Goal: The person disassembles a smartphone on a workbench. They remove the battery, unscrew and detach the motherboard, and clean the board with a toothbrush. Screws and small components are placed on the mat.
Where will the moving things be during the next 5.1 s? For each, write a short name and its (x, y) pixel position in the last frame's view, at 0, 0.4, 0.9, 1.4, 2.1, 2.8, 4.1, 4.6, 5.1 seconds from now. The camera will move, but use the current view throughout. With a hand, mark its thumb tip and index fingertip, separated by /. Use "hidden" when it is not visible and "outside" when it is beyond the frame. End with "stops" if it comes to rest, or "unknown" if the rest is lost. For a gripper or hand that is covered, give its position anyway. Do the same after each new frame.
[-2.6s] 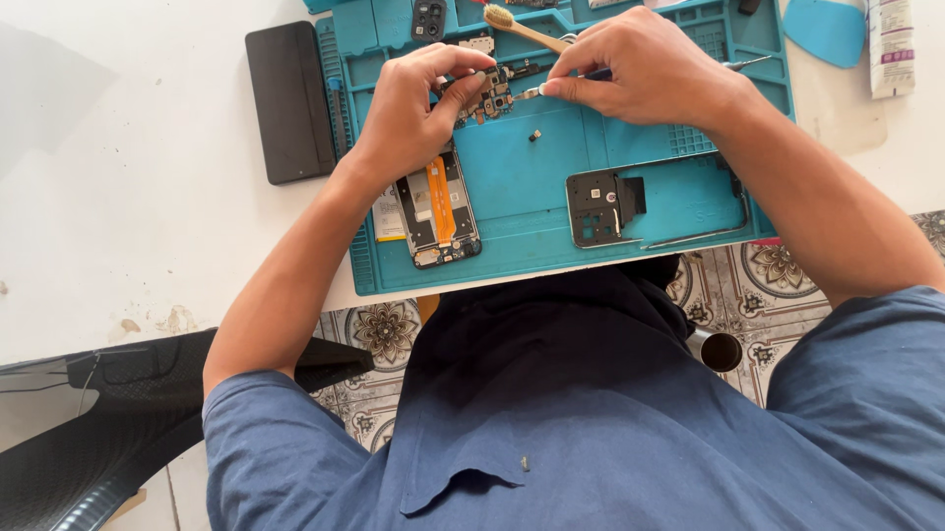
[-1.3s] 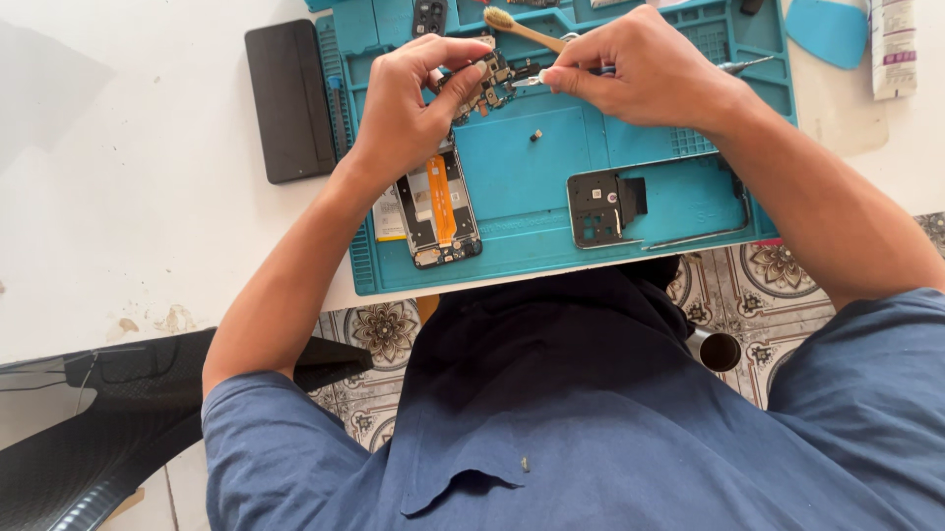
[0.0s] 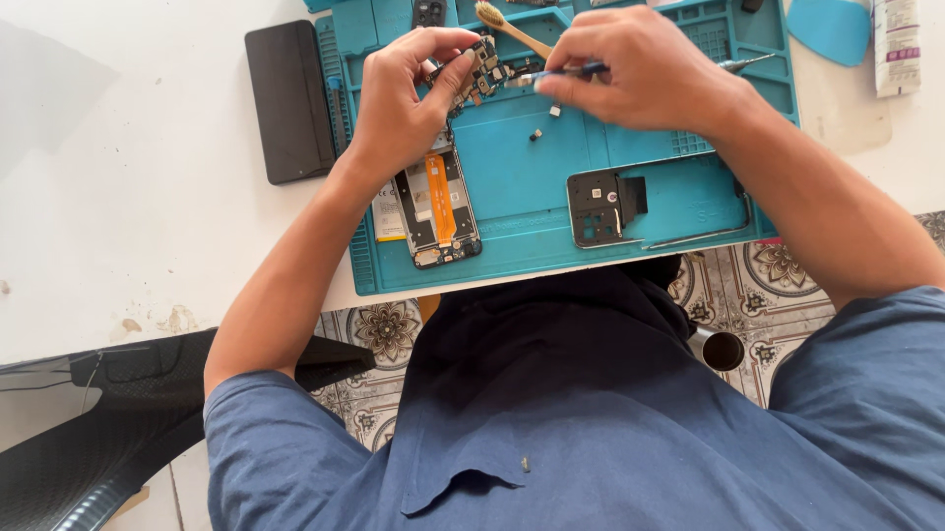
phone motherboard: (472, 74) (480, 92) (489, 111) (486, 110) (484, 110) (481, 104) (482, 99) (478, 91) (477, 80)
blue-handled pry tool: (565, 72) (562, 81) (560, 98) (552, 104) (548, 105) (552, 97) (551, 92) (554, 88) (553, 82)
left hand: (466, 63)/(477, 41) (486, 78)/(494, 58) (498, 97)/(504, 76) (496, 97)/(496, 77) (494, 92)/(493, 72) (488, 89)/(492, 68) (487, 86)/(490, 60) (488, 80)/(490, 51) (486, 73)/(485, 38)
right hand: (544, 94)/(552, 73) (543, 99)/(544, 76) (542, 117)/(543, 101) (547, 116)/(551, 104) (545, 117)/(551, 101) (540, 113)/(542, 94) (536, 109)/(537, 89) (536, 104)/(538, 85) (536, 99)/(542, 72)

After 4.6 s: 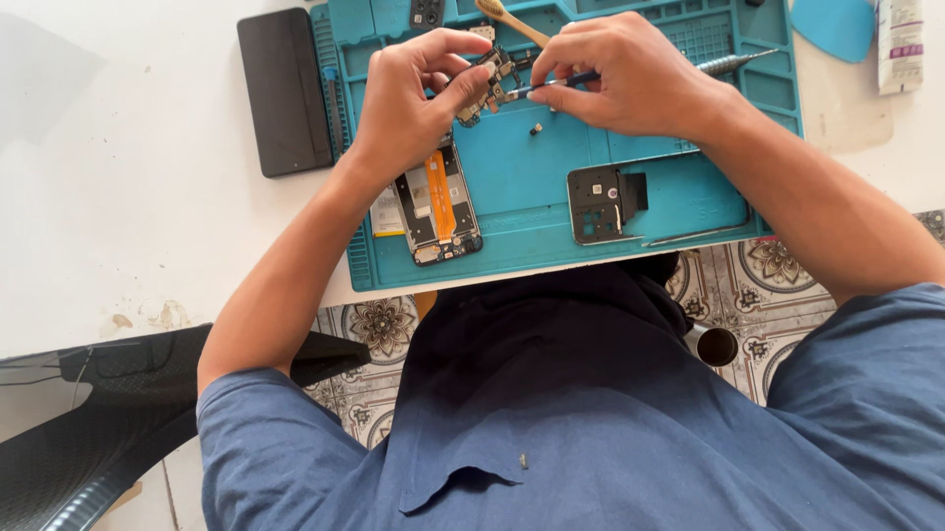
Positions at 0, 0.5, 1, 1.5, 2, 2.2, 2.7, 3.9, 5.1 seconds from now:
phone motherboard: (478, 86) (477, 75) (462, 53) (463, 53) (464, 52) (461, 43) (461, 42) (432, 12) (484, 76)
blue-handled pry tool: (555, 84) (554, 78) (503, 150) (540, 80) (557, 88) (565, 77) (580, 25) (573, 29) (579, 54)
wooden toothbrush: (537, 38) (537, 38) (537, 38) (537, 38) (537, 38) (537, 38) (541, 17) (521, 15) (542, 20)
left hand: (489, 74)/(491, 45) (487, 68)/(487, 32) (464, 50)/(462, 13) (463, 52)/(463, 17) (465, 53)/(463, 14) (464, 49)/outside (473, 59)/outside (446, 28)/outside (486, 68)/(497, 47)
right hand: (537, 100)/(539, 80) (537, 95)/(543, 67) (511, 168)/(494, 141) (535, 99)/(539, 78) (562, 109)/(559, 86) (563, 99)/(570, 72) (577, 45)/(594, 33) (553, 49)/(574, 16) (550, 61)/(581, 58)

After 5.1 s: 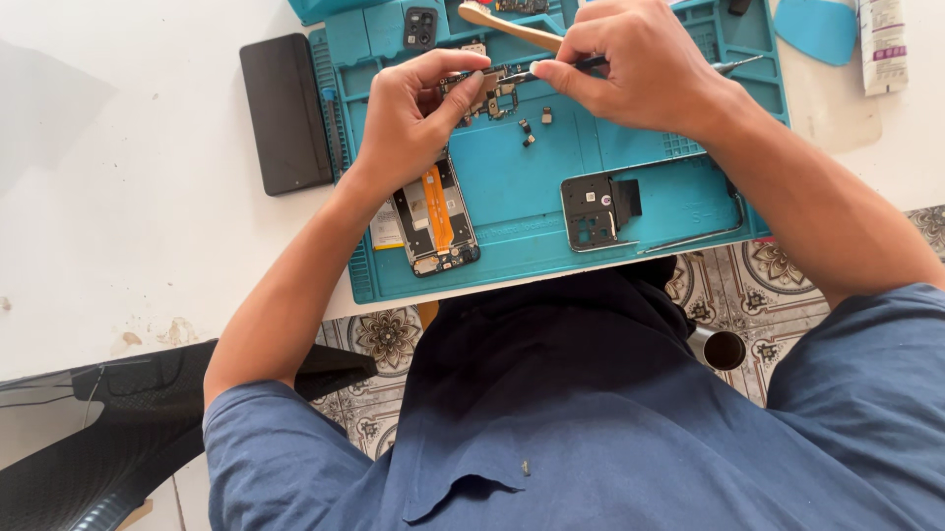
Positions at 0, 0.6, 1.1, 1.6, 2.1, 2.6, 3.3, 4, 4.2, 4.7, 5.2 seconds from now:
blue-handled pry tool: (570, 66) (569, 72) (569, 71) (570, 72) (571, 73) (572, 74) (571, 76) (563, 70) (549, 78) (561, 68) (563, 73)
right hand: (542, 74)/(572, 70) (538, 80)/(568, 74) (538, 79)/(568, 76) (538, 80)/(567, 78) (535, 81)/(563, 80) (538, 82)/(565, 80) (538, 87)/(561, 82) (535, 95)/(547, 70) (530, 101)/(541, 71) (542, 70)/(566, 65) (535, 74)/(561, 71)

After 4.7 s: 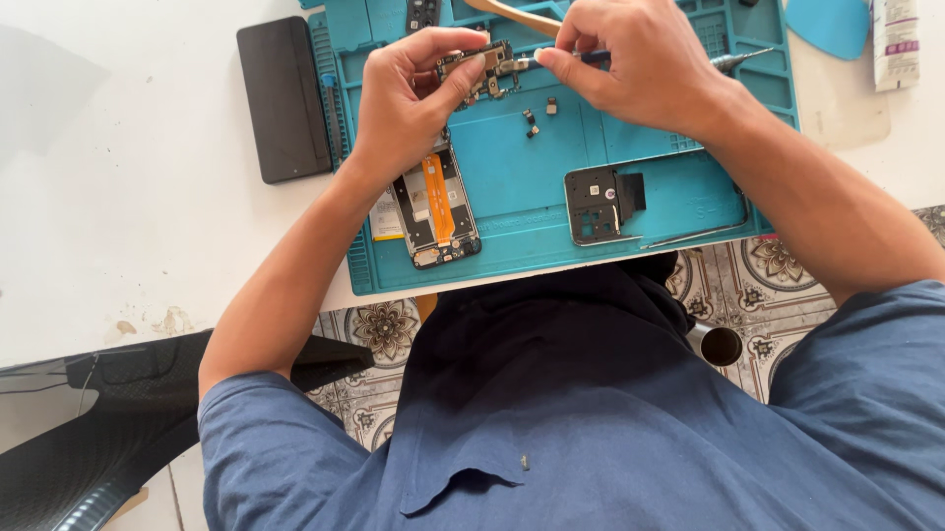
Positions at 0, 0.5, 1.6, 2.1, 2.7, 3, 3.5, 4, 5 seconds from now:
phone motherboard: (477, 72) (478, 74) (474, 68) (493, 89) (491, 89) (488, 84) (456, 60) (463, 63) (436, 38)
blue-handled pry tool: (567, 59) (569, 64) (570, 63) (543, 93) (545, 97) (546, 90) (551, 68) (577, 47) outside
wooden toothbrush: (537, 24) (537, 24) (537, 24) (537, 24) (537, 24) (537, 24) (537, 24) (544, 27) (518, 26)
left hand: (480, 66)/(487, 41) (481, 66)/(488, 41) (476, 62)/(485, 41) (494, 80)/(503, 58) (490, 82)/(497, 48) (488, 75)/(490, 43) (465, 57)/(462, 28) (480, 75)/(472, 37) (459, 54)/(440, 15)
right hand: (548, 61)/(572, 55) (541, 65)/(568, 62) (540, 66)/(564, 63) (533, 101)/(516, 82) (529, 118)/(533, 93) (527, 119)/(527, 85) (538, 93)/(554, 76) (581, 61)/(597, 34) (555, 18)/(583, 24)

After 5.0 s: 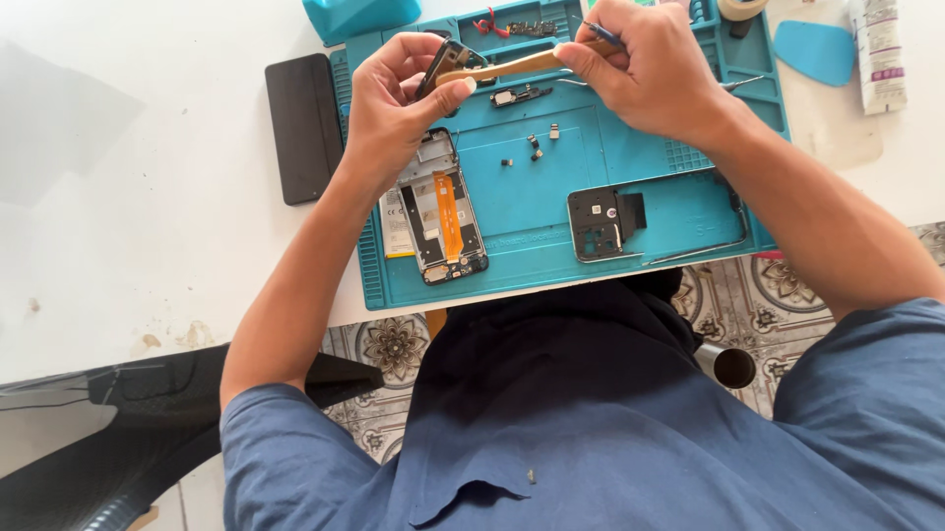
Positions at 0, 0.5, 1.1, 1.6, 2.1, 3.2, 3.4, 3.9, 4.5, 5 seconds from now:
phone motherboard: (449, 74) (444, 70) (428, 89) (461, 77) (459, 65) (441, 55) (452, 59) (453, 67) (421, 36) (414, 31)
blue-handled pry tool: (604, 34) (595, 50) (600, 52) (591, 58) (590, 58) (577, 75) (576, 78) (577, 77) (583, 66) (588, 58)
wooden toothbrush: (526, 63) (519, 67) (518, 67) (516, 69) (513, 67) (510, 84) (510, 89) (514, 86) (508, 76) (507, 71)
left hand: (470, 88)/(453, 53) (462, 81)/(443, 29) (471, 82)/(456, 76) (460, 74)/(451, 28) (460, 78)/(430, 7) (349, 43)/(420, 6) (368, 47)/(429, 14) (376, 41)/(443, 22) (400, 20)/(424, 7) (394, 11)/outside
right hand: (561, 54)/(588, 59) (558, 63)/(587, 60) (560, 63)/(588, 65) (554, 67)/(580, 64) (554, 68)/(580, 65) (549, 79)/(580, 78) (549, 83)/(577, 78) (548, 83)/(578, 81) (542, 69)/(573, 75) (534, 58)/(571, 67)

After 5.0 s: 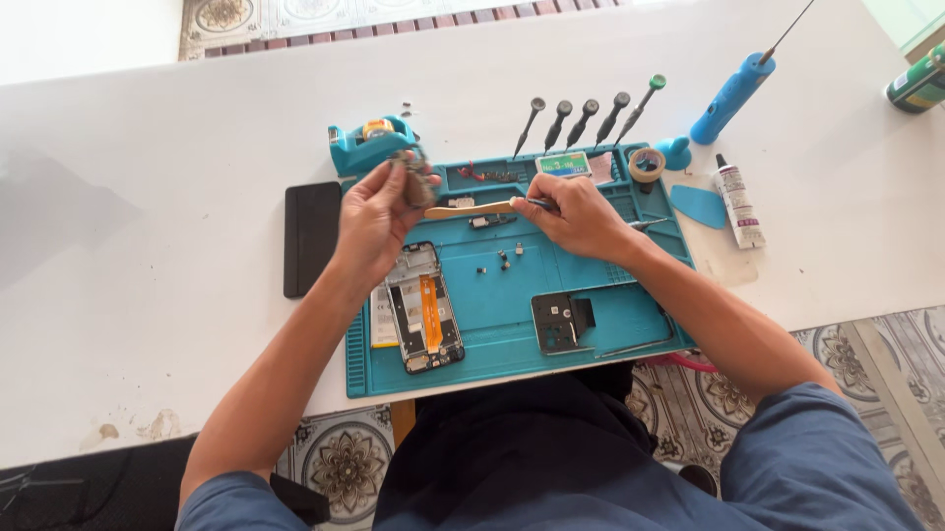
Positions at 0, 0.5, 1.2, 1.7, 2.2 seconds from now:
phone motherboard: (416, 178) (426, 181) (434, 206) (419, 201) (433, 211)
left hand: (404, 165)/(420, 156) (416, 172)/(434, 169) (445, 187)/(448, 188) (446, 192)/(438, 199) (442, 190)/(449, 195)

